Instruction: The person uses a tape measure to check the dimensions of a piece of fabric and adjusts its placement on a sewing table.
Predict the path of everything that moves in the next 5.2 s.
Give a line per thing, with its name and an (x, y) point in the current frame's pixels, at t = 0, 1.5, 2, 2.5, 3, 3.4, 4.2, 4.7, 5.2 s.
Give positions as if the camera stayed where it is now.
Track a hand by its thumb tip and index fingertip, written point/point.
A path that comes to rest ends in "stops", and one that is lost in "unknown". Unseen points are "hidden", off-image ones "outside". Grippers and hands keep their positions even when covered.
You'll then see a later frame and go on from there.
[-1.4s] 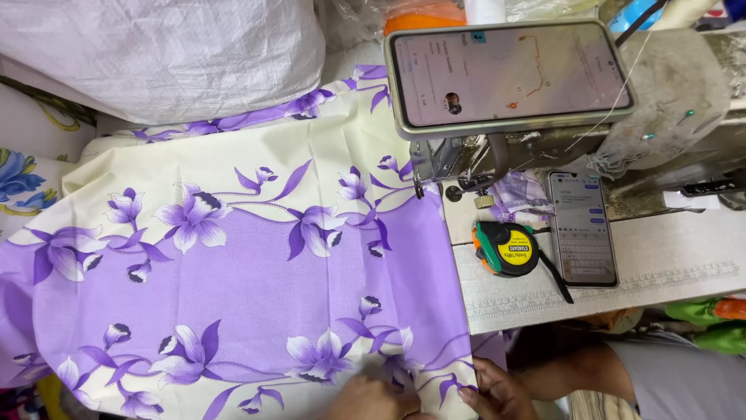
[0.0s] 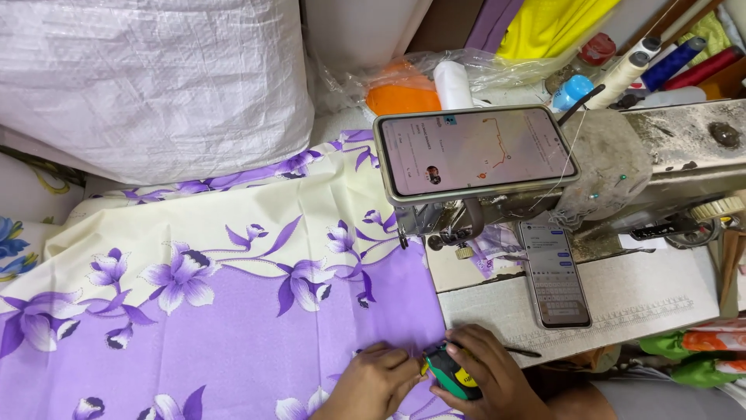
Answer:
purple and cream floral fabric: (233, 297) (241, 305) (238, 313) (235, 320) (233, 318) (235, 312) (230, 312) (229, 313) (225, 317)
green and orange tape measure: (452, 371) (575, 388) (660, 397) (655, 389) outside outside outside (663, 409) (657, 409)
left hand: (423, 372)/(411, 375) (359, 415)/(348, 393) outside outside outside outside (389, 393)/(376, 349) (385, 393)/(370, 347) (381, 394)/(371, 354)
right hand: (431, 387)/(448, 348) (534, 349)/(529, 348) (564, 371)/(590, 387) (556, 362)/(576, 380) outside outside (563, 418)/outside (567, 371)/(574, 391) (563, 373)/(567, 385)

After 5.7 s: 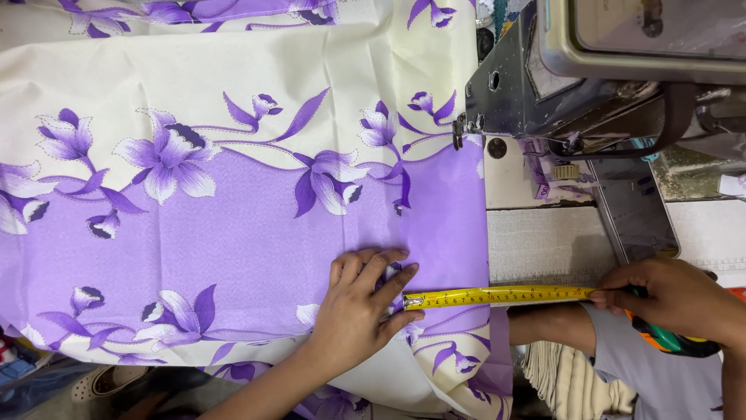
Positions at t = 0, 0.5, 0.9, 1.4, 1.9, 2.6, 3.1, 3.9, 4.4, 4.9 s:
purple and cream floral fabric: (239, 204) (246, 205) (251, 205) (249, 204) (246, 202) (246, 201) (246, 205) (251, 198) (252, 194) (253, 184)
green and orange tape measure: (670, 335) (735, 338) (731, 329) (727, 325) (728, 357) (562, 334) (461, 334) (470, 329) (468, 322) (466, 299)
left hand: (426, 315)/(412, 267) (434, 315)/(452, 298) (443, 310)/(464, 293) (446, 310)/(464, 296) (443, 311)/(460, 296) (439, 303)/(459, 295) (405, 271)/(463, 261) (462, 102)/(447, 114) (441, 91)/(449, 102) (435, 64)/(448, 74)
right hand: (600, 298)/(595, 304) (668, 303)/(671, 323) (663, 298)/(668, 318) (661, 296)/(667, 315) (671, 322)/(674, 336) (492, 333)/(471, 301) (486, 333)/(470, 299) (458, 345)/(477, 294) (472, 323)/(469, 292) (485, 301)/(473, 272)

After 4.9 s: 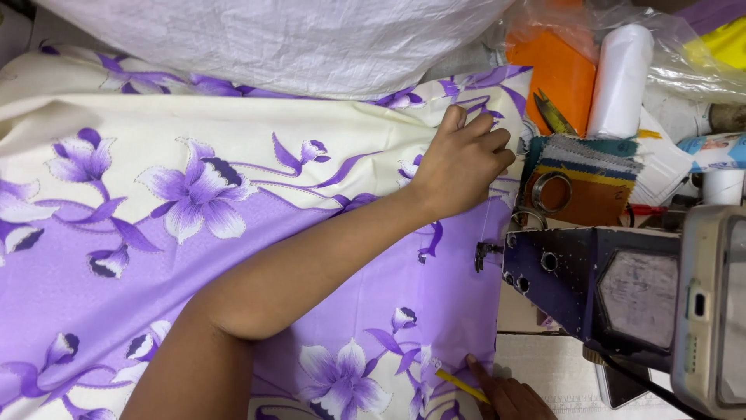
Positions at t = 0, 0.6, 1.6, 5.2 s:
purple and cream floral fabric: (262, 233) (310, 190) (344, 205) hidden
green and orange tape measure: (464, 387) (456, 335) (456, 294) outside
left hand: (477, 155)/(489, 169) (515, 96)/(504, 105) (500, 49)/(512, 56) unknown
right hand: (483, 392)/(474, 358) (476, 353)/(475, 313) (475, 313)/(474, 272) (720, 411)/outside

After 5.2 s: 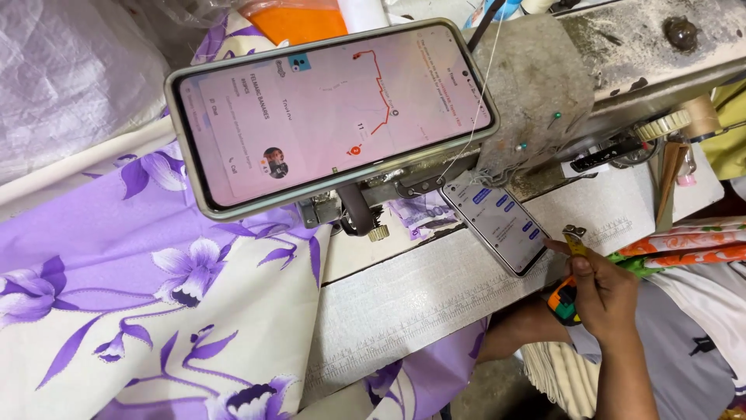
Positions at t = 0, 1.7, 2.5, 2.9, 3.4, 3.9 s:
purple and cream floral fabric: hidden (147, 309) (160, 293) (178, 286) (168, 303) (155, 306)
green and orange tape measure: (565, 303) (430, 419) (526, 329) (518, 358) outside outside
right hand: (581, 257)/(571, 282) (414, 407)/(387, 405) (522, 275)/(512, 287) (517, 303)/(501, 281) outside (378, 418)/outside

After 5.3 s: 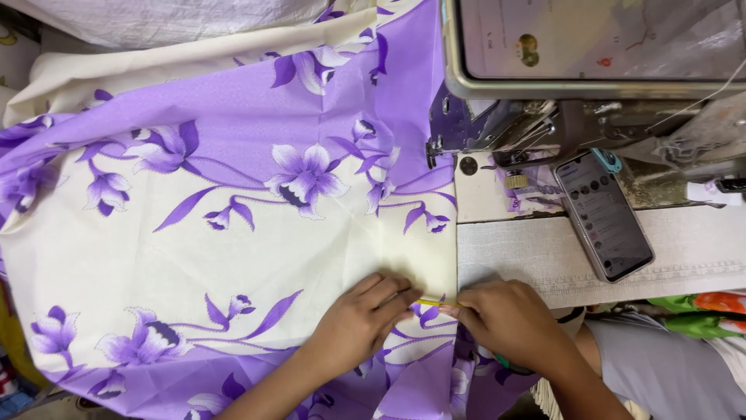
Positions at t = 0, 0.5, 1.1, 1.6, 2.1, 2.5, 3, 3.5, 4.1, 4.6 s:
purple and cream floral fabric: (245, 222) (253, 206) (241, 225) (236, 228) (262, 200) (267, 198) (255, 182) (267, 167) (282, 164) (282, 164)
green and orange tape measure: (508, 356) (543, 359) (564, 350) (538, 349) (459, 305) (458, 285) (482, 276) (486, 270) (487, 265) (474, 272)
left hand: (408, 313)/(422, 294) (403, 297)/(411, 292) (410, 324)/(392, 303) (397, 320)/(386, 320) (403, 321)/(389, 314) (405, 324)/(385, 312) (381, 304)/(377, 302) (384, 288)/(374, 286) (380, 284)/(373, 273) (402, 281)/(405, 270)
right hand: (451, 311)/(478, 324) (479, 314)/(499, 325) (492, 307)/(520, 327) (453, 312)/(492, 328) (461, 307)/(484, 317) (443, 291)/(469, 280) (439, 281)/(475, 277) (436, 273)/(474, 269) (438, 268)/(474, 263) (342, 289)/(351, 255)

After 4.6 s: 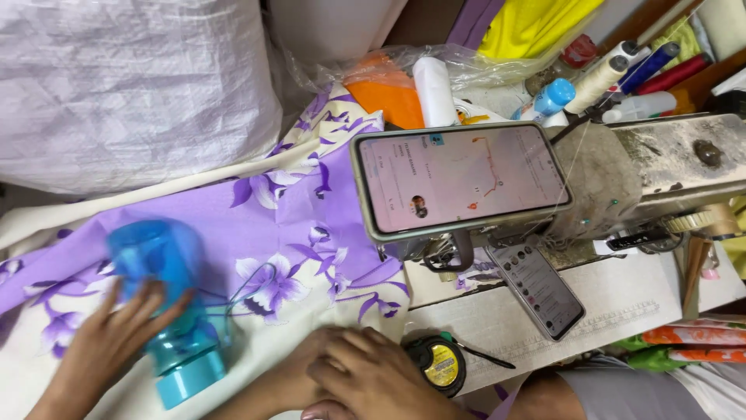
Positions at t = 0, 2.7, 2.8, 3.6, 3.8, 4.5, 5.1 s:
purple and cream floral fabric: (239, 292) (191, 329) (193, 332) (198, 358) (196, 361) (200, 350) (204, 360)
green and orange tape measure: (436, 364) hidden (481, 384) (553, 418) (543, 418) outside outside
left hand: (371, 384)/(373, 372) (359, 395)/(380, 369) (373, 409)/(387, 403) outside outside outside outside

